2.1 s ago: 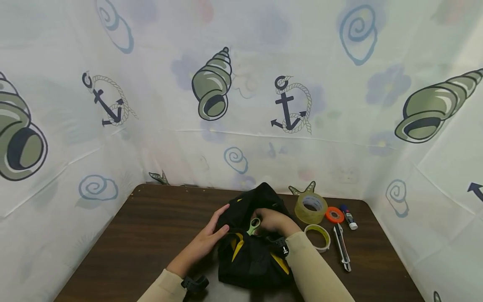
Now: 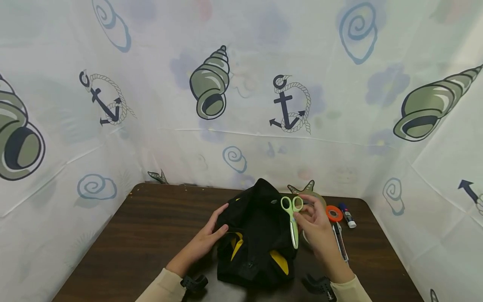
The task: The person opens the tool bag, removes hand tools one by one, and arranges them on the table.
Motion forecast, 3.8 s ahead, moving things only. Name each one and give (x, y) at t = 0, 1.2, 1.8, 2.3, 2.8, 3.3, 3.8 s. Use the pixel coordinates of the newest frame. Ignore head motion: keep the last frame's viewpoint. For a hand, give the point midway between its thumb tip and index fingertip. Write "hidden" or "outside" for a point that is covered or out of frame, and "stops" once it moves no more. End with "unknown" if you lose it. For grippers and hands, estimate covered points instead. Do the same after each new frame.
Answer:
light green scissors: (292, 218) (357, 240) (353, 251) (353, 247) (353, 246) (352, 250) (352, 250)
right hand: (290, 203) (357, 229) (352, 240) (351, 239) (350, 238) (352, 238) (349, 218)

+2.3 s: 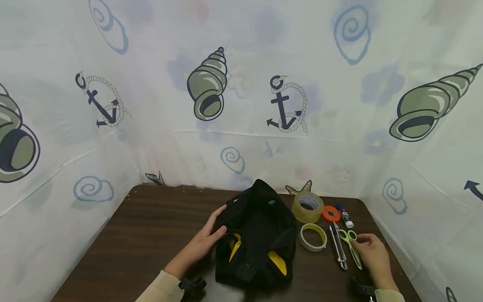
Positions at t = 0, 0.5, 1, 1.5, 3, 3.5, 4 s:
right hand: (349, 238) (348, 237) (350, 237) (346, 217) (230, 252) (228, 253) unknown

